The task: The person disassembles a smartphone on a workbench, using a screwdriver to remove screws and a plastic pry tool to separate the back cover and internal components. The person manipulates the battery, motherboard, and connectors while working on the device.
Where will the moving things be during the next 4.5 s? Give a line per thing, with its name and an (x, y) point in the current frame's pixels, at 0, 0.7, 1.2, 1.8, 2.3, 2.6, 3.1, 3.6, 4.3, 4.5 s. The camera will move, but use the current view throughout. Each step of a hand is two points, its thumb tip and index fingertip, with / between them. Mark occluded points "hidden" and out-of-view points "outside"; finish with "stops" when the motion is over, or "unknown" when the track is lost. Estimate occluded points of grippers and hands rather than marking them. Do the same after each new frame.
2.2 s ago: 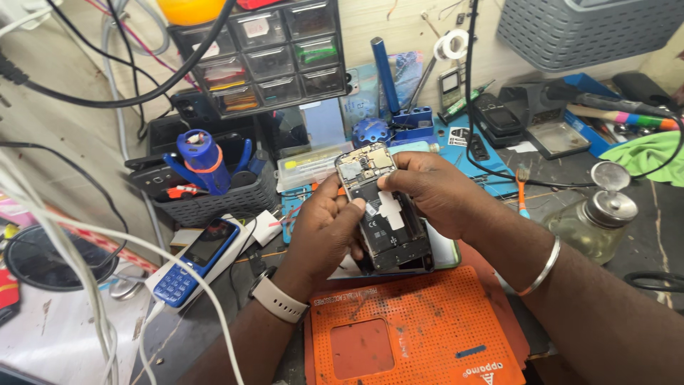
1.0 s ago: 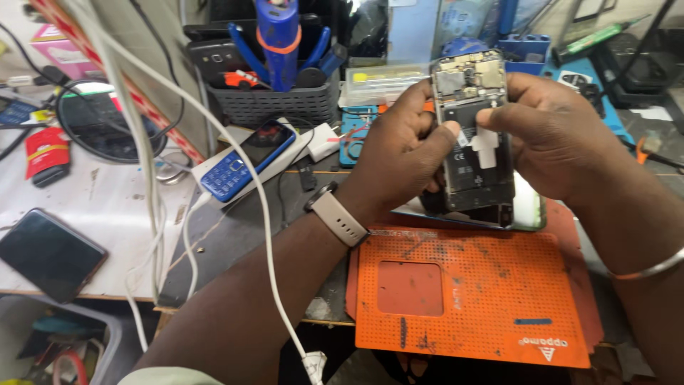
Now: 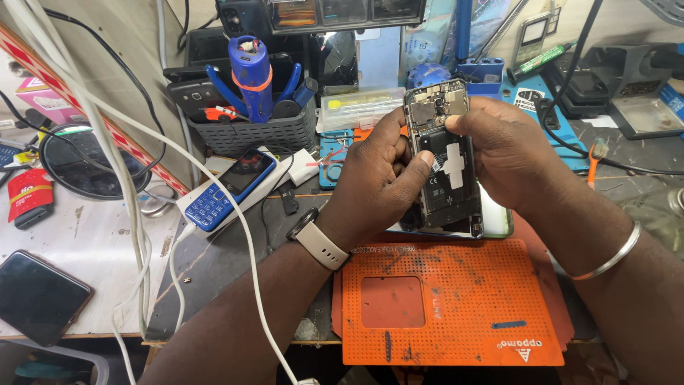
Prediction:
opened smartphone with exposed battery: (444, 153) (446, 149) (438, 149) (456, 172) (446, 117) (433, 106) (450, 119) (457, 120) stops
left hand: (428, 158)/(426, 108) (429, 157)/(426, 111) (411, 142)/(416, 112) (422, 183)/(418, 143) (391, 136)/(383, 120) (401, 135)/(384, 128) (423, 156)/(410, 146) (426, 161)/(416, 156) stops
right hand: (457, 117)/(432, 119) (457, 113)/(434, 116) (444, 137)/(429, 126) (449, 147)/(418, 151) (584, 36)/(463, 71) (450, 126)/(468, 59) (442, 140)/(482, 68) (452, 141)/(486, 74) (456, 142)/(476, 72) (452, 139)/(473, 71)

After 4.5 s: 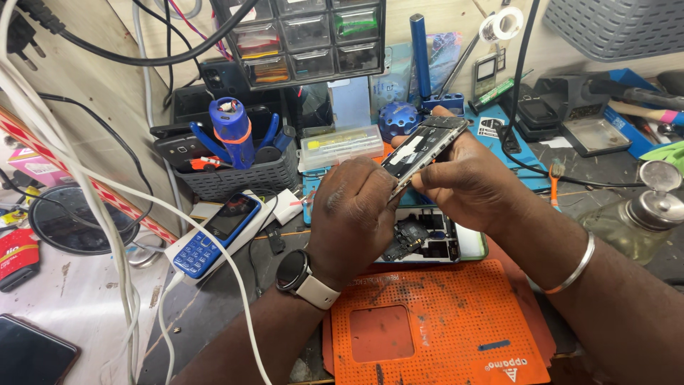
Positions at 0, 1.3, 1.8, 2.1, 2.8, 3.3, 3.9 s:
opened smartphone with exposed battery: (421, 153) (409, 161) (410, 163) (412, 164) (418, 170) stops
left hand: (399, 195)/(392, 191) (378, 187)/(366, 174) (379, 194)/(370, 173) (388, 198)/(375, 171) (405, 195)/(387, 177) (406, 201)/(389, 181) (403, 199)/(392, 181)
right hand: (420, 173)/(434, 111) (420, 177)/(426, 106) (422, 177)/(423, 110) (420, 176)/(418, 117) (423, 173)/(411, 156) (418, 175)/(408, 163) (419, 177)/(410, 163)

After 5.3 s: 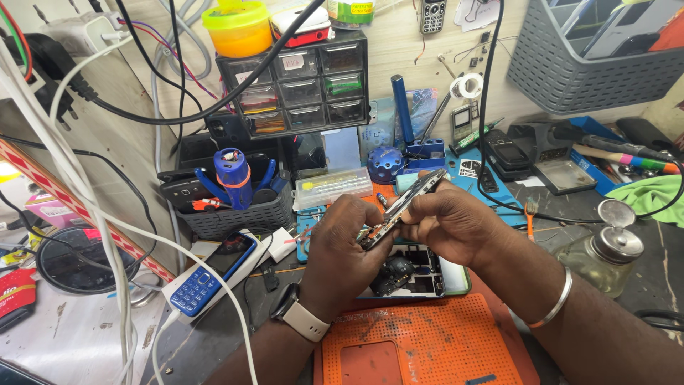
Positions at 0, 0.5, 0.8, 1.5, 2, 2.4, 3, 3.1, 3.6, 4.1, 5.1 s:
opened smartphone with exposed battery: (404, 209) (402, 206) (402, 208) (402, 207) (400, 208) (401, 209) (401, 209) (401, 209) (400, 210) (397, 210) (390, 194)
left hand: (395, 233)/(378, 224) (393, 231)/(376, 227) (393, 232)/(379, 229) (391, 231)/(375, 225) (394, 233)/(376, 228) (396, 238)/(380, 230) (395, 235)/(378, 230) (395, 236)/(378, 231) (394, 237)/(377, 231) (393, 235)/(377, 230) (359, 228)/(360, 218)
right hand: (410, 208)/(405, 194) (407, 209)/(399, 200) (407, 212)/(398, 200) (405, 209)/(401, 192) (406, 208)/(405, 181) (407, 212)/(403, 183) (408, 212)/(403, 180) (407, 213)/(401, 182) (408, 212)/(406, 181) (404, 211)/(395, 194) (426, 167)/(405, 157)

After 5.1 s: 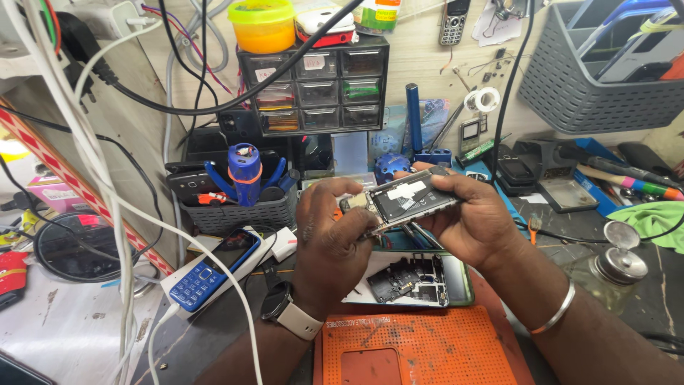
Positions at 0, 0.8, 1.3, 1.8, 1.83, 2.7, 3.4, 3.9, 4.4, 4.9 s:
opened smartphone with exposed battery: (402, 201) (398, 203) (398, 203) (388, 206) (387, 208) (390, 210) (391, 210) (390, 212) (391, 213) (388, 233)
left hand: (370, 233)/(373, 223) (353, 225)/(360, 216) (352, 227)/(359, 218) (339, 213)/(348, 201) (339, 213)/(347, 199) (371, 215)/(361, 195) (372, 216)/(363, 198) (370, 217)/(360, 200) (371, 217)/(360, 201) (371, 220)/(354, 197)
right hand: (439, 177)/(417, 166) (433, 194)/(419, 171) (433, 197)/(419, 171) (418, 210)/(404, 201) (417, 212)/(403, 204) (393, 235)/(386, 218) (410, 200)/(394, 216) (408, 200)/(397, 221) (408, 203)/(396, 223) (394, 229)/(391, 212)

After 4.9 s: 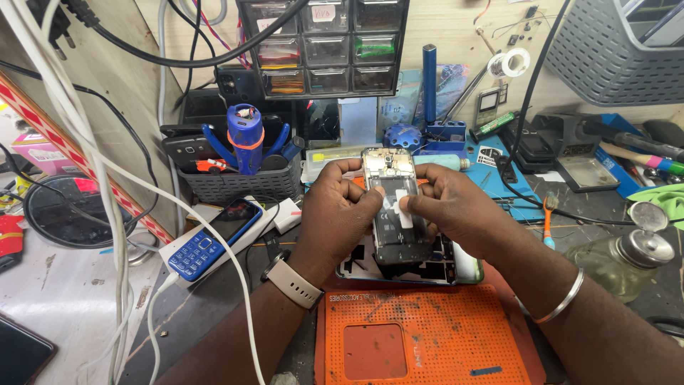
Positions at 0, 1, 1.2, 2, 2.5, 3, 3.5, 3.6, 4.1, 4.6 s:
opened smartphone with exposed battery: (395, 206) (395, 205) (399, 198) (365, 232) (359, 230) (363, 217) (378, 200) (378, 200) (381, 200) (377, 187)
left hand: (379, 191)/(361, 167) (377, 189)/(386, 180) (376, 191)/(392, 182) (331, 225)/(341, 212) (326, 225)/(336, 216) (317, 234)/(316, 228) (339, 225)/(348, 207) (337, 222)/(347, 205) (350, 207)/(358, 188) (340, 165)/(341, 156)
right hand: (403, 202)/(400, 184) (419, 194)/(403, 182) (419, 201)/(410, 186) (378, 261)/(364, 213) (378, 269)/(360, 205) (381, 235)/(373, 206) (395, 198)/(395, 180) (396, 198)/(395, 180) (400, 192)/(398, 179) (407, 185)/(403, 167)

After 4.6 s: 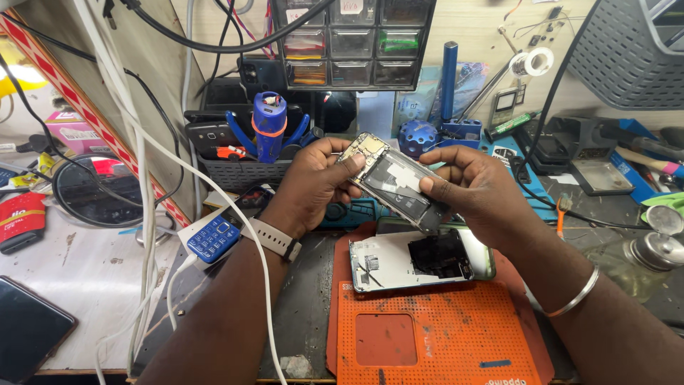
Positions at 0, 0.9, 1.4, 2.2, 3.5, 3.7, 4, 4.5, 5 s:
opened smartphone with exposed battery: (395, 182) (405, 217) (404, 218) (382, 176) (355, 164) (358, 166) (362, 168) (408, 219) (412, 231)
phone back cover stacked with black inner plate and green case: (413, 260) (413, 260) (413, 260) (413, 260) (428, 202) (429, 201) (430, 191) (455, 201) (455, 201)
left hand: (360, 158)/(360, 150) (403, 212)/(413, 162) (405, 214)/(411, 159) (371, 165)/(385, 161) (337, 154)/(370, 138) (343, 157)/(376, 142) (347, 159)/(376, 142) (402, 215)/(413, 169) (412, 230)/(407, 170)
right hand: (427, 180)/(422, 163) (427, 196)/(428, 160) (426, 203)/(427, 167) (429, 180)/(435, 150) (438, 236)/(426, 152) (439, 231)/(423, 154) (430, 225)/(428, 147) (427, 196)/(426, 153) (413, 211)/(411, 159)

